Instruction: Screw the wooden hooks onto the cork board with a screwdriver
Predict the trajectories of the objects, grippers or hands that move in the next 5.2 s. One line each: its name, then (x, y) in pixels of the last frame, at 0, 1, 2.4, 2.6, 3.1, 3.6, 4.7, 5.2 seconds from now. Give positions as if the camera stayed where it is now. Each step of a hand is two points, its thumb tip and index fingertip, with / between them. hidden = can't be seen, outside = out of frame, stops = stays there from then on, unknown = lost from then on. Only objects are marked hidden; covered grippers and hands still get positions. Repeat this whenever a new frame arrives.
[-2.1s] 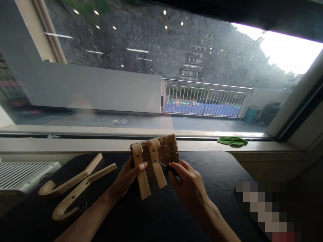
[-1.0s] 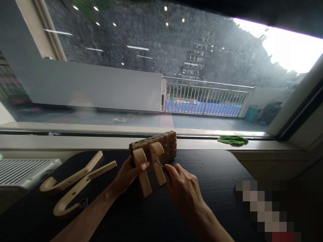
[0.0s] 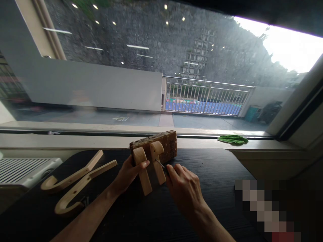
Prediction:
right hand: (170, 173)/(168, 172) (173, 173)/(169, 166) (170, 174)/(166, 173) (169, 174)/(168, 171) (173, 174)/(173, 165) (169, 174)/(166, 172) (169, 174)/(167, 173) (172, 171)/(171, 169)

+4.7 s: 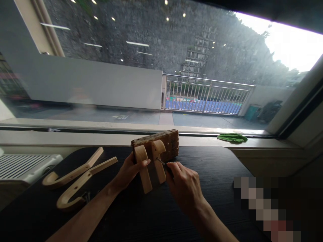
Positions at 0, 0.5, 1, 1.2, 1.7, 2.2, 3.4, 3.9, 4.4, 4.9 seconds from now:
right hand: (169, 171)/(167, 169) (171, 168)/(171, 166) (173, 168)/(168, 164) (171, 170)/(168, 165) (172, 170)/(171, 164) (172, 170)/(168, 168) (171, 170)/(168, 169) (171, 169)/(169, 167) (173, 172)/(170, 165) (171, 171)/(167, 163)

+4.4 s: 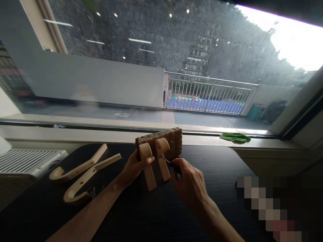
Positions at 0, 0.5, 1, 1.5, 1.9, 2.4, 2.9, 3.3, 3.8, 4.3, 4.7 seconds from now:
black and red screwdriver: (173, 165) (169, 163) (174, 165) (168, 163) (172, 164) (178, 159) (173, 165) (172, 166) (168, 167) (175, 162) (171, 163)
wooden hook: (148, 166) (148, 166) (148, 166) (148, 166) (148, 166) (139, 162) (143, 163) (144, 165) stops
wooden hook: (162, 159) (162, 159) (162, 159) (162, 159) (162, 158) (155, 154) (159, 158) stops
left hand: (153, 158)/(153, 149) (153, 158)/(151, 148) (153, 158)/(152, 149) (152, 159)/(151, 150) (153, 158)/(151, 149) (145, 151)/(148, 148) (149, 153)/(149, 148) (151, 156)/(150, 149) stops
right hand: (177, 170)/(173, 163) (175, 169)/(170, 161) (177, 170)/(174, 160) (175, 170)/(170, 160) (175, 166)/(172, 163) (181, 164)/(177, 158) (174, 170)/(171, 162) (174, 171)/(169, 163) (170, 171)/(167, 166) (176, 163)/(176, 161) (177, 169)/(173, 164)

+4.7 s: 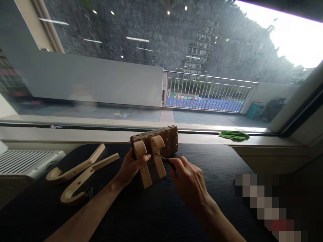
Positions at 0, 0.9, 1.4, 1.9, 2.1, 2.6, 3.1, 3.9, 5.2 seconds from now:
right hand: (175, 167)/(171, 163) (175, 170)/(174, 162) (172, 168)/(171, 169) (173, 168)/(174, 165) (176, 170)/(174, 165) (171, 169)/(173, 173) (174, 170)/(172, 163) (172, 169)/(167, 162) (176, 168)/(172, 165)

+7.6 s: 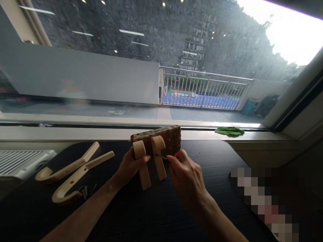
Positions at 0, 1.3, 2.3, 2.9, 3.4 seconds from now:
cork board: (157, 143) (154, 142) (154, 142) (157, 161) (160, 180)
black and red screwdriver: (167, 158) (165, 158) (166, 160) (189, 148) (181, 156)
wooden hook: (142, 165) (142, 162) (142, 163) (135, 169) (128, 176)
wooden hook: (158, 157) (157, 155) (158, 155) (153, 166) (149, 177)
right hand: (175, 164)/(168, 162) (170, 164)/(167, 159) (172, 163)/(168, 161) (183, 150)/(184, 155) (178, 157)/(175, 159)

